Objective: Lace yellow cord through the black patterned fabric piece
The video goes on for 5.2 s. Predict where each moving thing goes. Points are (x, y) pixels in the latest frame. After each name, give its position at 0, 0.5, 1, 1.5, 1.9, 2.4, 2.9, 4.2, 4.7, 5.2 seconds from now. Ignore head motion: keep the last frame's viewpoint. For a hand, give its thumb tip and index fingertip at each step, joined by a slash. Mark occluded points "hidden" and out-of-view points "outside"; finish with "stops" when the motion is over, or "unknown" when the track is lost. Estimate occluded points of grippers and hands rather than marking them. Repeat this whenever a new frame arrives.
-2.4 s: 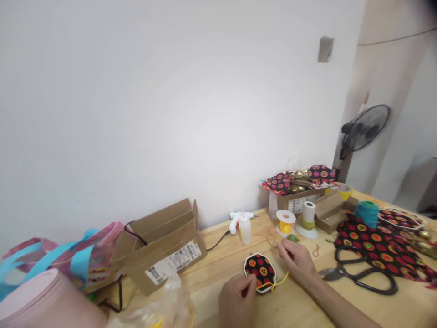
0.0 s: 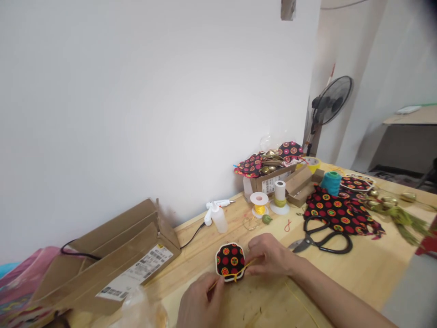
yellow cord: (236, 277) (239, 281) (237, 281) (248, 277) (236, 315) (227, 286) (228, 291) (231, 289) (230, 280) (232, 275)
left hand: (224, 279)/(229, 289) (232, 280)/(239, 280) (234, 286)/(238, 287) (228, 277)/(231, 279) (224, 279)/(231, 278) (222, 285)/(228, 277) (221, 289)/(233, 282) (227, 287)/(236, 296) (223, 280)/(230, 288) (228, 274)/(236, 276)
right hand: (245, 274)/(244, 268) (245, 290)/(241, 276) (241, 271)/(240, 266) outside (278, 311)/(266, 291) (229, 296)/(233, 299) (235, 289)/(237, 289) (229, 283)/(225, 285) (234, 270)/(233, 274) (238, 266)/(235, 273)

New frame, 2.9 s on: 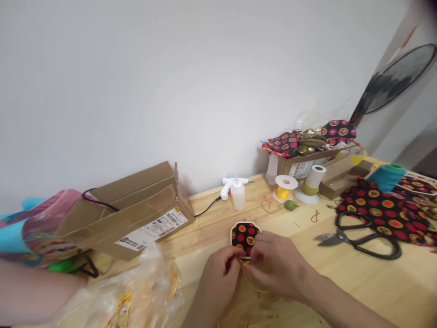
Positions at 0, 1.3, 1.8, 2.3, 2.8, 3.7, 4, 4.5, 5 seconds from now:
yellow cord: (244, 264) (249, 264) (248, 255) (249, 250) stops
left hand: (237, 260)/(250, 257) (244, 260)/(252, 271) (240, 253)/(246, 262) (246, 249)/(252, 251) (247, 250)/(253, 248) (245, 248)/(249, 255) (245, 251)/(251, 255) (249, 247)/(252, 244) (247, 246)/(250, 248)
right hand: (253, 264)/(255, 265) (249, 258)/(243, 258) (253, 246)/(251, 250) (256, 243)/(253, 249) (254, 244)/(250, 250) (249, 248)/(244, 253) (256, 247)/(254, 253) (255, 243)/(252, 251) (254, 235)/(254, 245)

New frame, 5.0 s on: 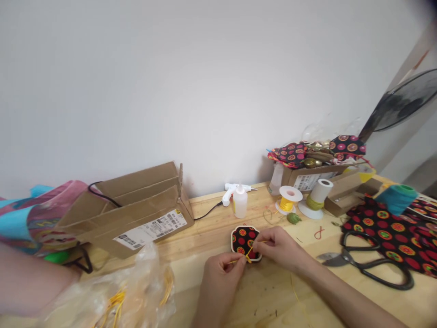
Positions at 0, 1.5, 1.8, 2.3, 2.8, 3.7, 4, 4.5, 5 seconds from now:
yellow cord: (247, 258) (239, 254) (239, 254) (243, 262) (248, 263) (251, 253) (250, 251) (246, 259) (247, 256)
left hand: (246, 257)/(249, 259) (239, 255)/(239, 250) (240, 255)/(236, 242) (242, 259)/(241, 248) (243, 261)/(246, 255) (246, 261)/(252, 260) (241, 258)/(249, 265) (243, 258)/(250, 255) (246, 258)/(250, 258)
right hand: (254, 245)/(253, 256) (246, 254)/(242, 259) (244, 252)/(244, 261) (253, 254)/(258, 263) (265, 265)/(266, 254) (258, 244)/(258, 246) (262, 236)/(265, 242) (248, 261)/(245, 250) (250, 250)/(249, 256)

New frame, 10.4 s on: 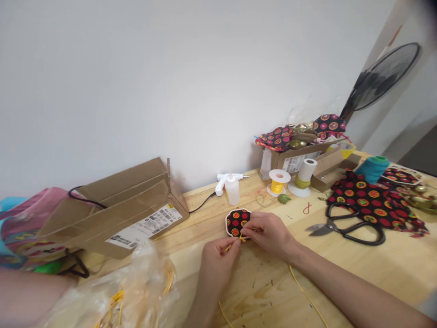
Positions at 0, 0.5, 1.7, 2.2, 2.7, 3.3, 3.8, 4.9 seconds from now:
left hand: (240, 240)/(244, 234) (239, 240)/(242, 237) (236, 237)/(241, 237) (235, 239)/(236, 239) (238, 240)/(237, 241) (236, 240)/(234, 242) (238, 239)/(236, 242) (237, 240)/(238, 239)
right hand: (243, 230)/(243, 234) (248, 229)/(242, 238) (243, 238)/(239, 242) (243, 243)/(243, 251) (236, 240)/(237, 250) (303, 221)/(302, 225) (242, 250)/(241, 245) (247, 224)/(251, 227)

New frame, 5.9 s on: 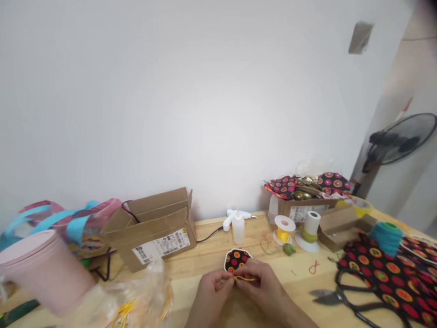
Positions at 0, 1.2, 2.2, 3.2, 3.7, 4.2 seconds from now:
yellow cord: (236, 278) (243, 276) (241, 281) (242, 276) (239, 280) (245, 288)
left hand: (236, 276)/(239, 281) (243, 273)/(243, 279) (240, 277)/(246, 285) (239, 277)/(246, 275) (235, 277)/(241, 276) (242, 286)/(249, 292)
right hand: (239, 278)/(234, 276) (248, 266)/(246, 271) (250, 270)/(247, 279) (246, 271)/(244, 277) (248, 287)/(244, 281) (250, 286)/(246, 289)

